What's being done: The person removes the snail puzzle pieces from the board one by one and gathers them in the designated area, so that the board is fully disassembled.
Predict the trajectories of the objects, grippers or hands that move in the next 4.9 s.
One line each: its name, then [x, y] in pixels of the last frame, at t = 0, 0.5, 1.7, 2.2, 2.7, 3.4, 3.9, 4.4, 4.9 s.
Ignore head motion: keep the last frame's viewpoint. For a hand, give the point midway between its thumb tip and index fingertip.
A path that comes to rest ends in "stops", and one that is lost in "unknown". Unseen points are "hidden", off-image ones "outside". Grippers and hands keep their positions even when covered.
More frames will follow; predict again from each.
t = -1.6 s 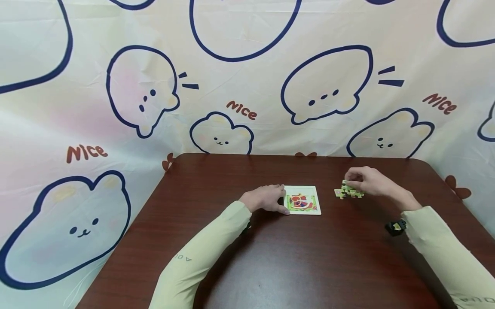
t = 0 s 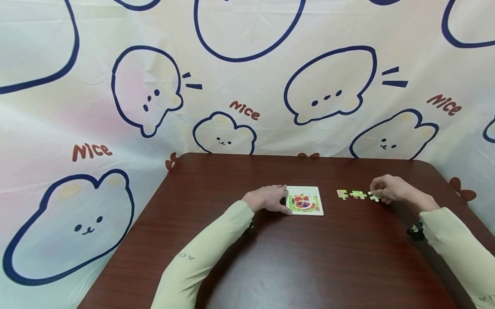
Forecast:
right hand: [367, 194] [367, 194] [329, 191] [315, 194] [299, 194] [290, 200] stops

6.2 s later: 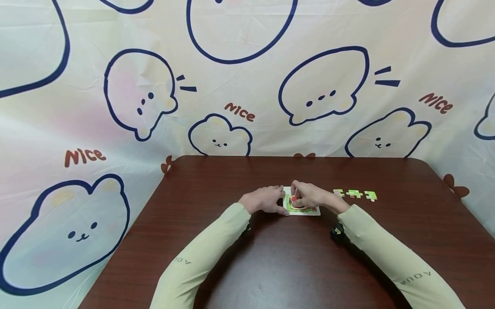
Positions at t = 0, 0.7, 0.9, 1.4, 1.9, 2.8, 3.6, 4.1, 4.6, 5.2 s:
green and red edge puzzle piece: [292, 201] [292, 201] [292, 201] [292, 201] [292, 200] [290, 200] [291, 198] [297, 191] [313, 190] [334, 195]
right hand: [288, 199] [287, 200] [288, 200] [287, 203] [290, 203] [288, 201] [287, 200] [292, 192] [309, 191] [331, 194]

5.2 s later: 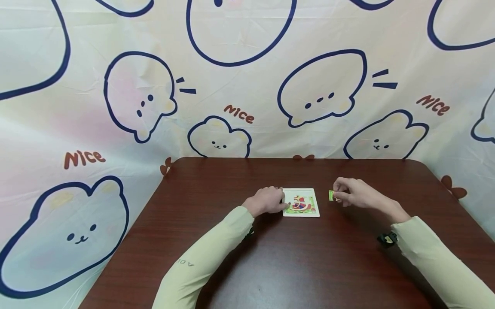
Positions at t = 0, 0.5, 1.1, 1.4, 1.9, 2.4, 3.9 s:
green and red edge puzzle piece: [333, 196] [348, 199] [347, 205] [343, 207] stops
right hand: [330, 195] [346, 198] [343, 203] [339, 205] [338, 205] [335, 198] [296, 198]

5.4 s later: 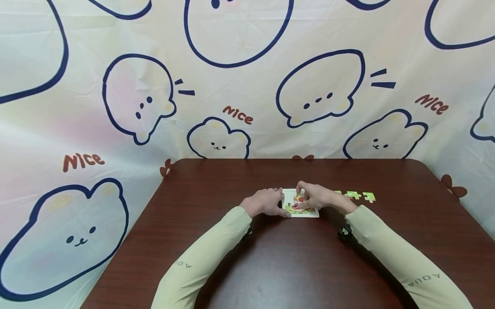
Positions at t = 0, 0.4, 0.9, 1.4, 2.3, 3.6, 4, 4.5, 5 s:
red and purple center puzzle piece: [300, 202] [300, 201] [300, 199] [300, 197] [319, 196] [359, 205] [360, 208] stops
right hand: [293, 200] [293, 200] [293, 199] [293, 198] [313, 192] [352, 201] [352, 205] [355, 206] [353, 199]

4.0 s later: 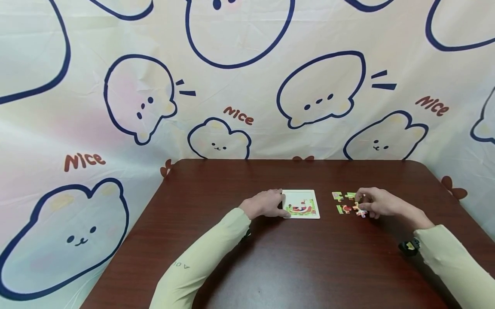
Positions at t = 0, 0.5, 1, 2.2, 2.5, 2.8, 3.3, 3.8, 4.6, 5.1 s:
right hand: [352, 206] [355, 207] [353, 200] [309, 200] [304, 204] [305, 204] [306, 202] [306, 202] stops

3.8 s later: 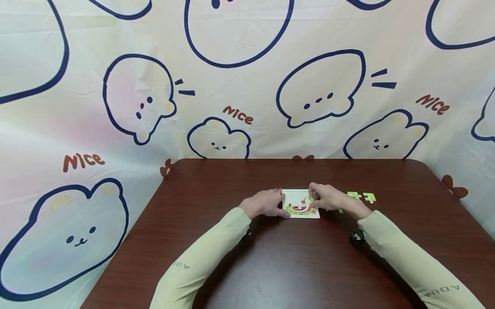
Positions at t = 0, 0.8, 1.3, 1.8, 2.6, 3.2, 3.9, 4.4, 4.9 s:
pale green edge puzzle piece: [311, 203] [310, 201] [310, 200] [321, 197] [343, 197] [364, 201] [374, 207] [377, 211] [376, 211]
right hand: [305, 201] [307, 200] [308, 199] [318, 196] [344, 196] [362, 199] [370, 203] [372, 208] [371, 208]

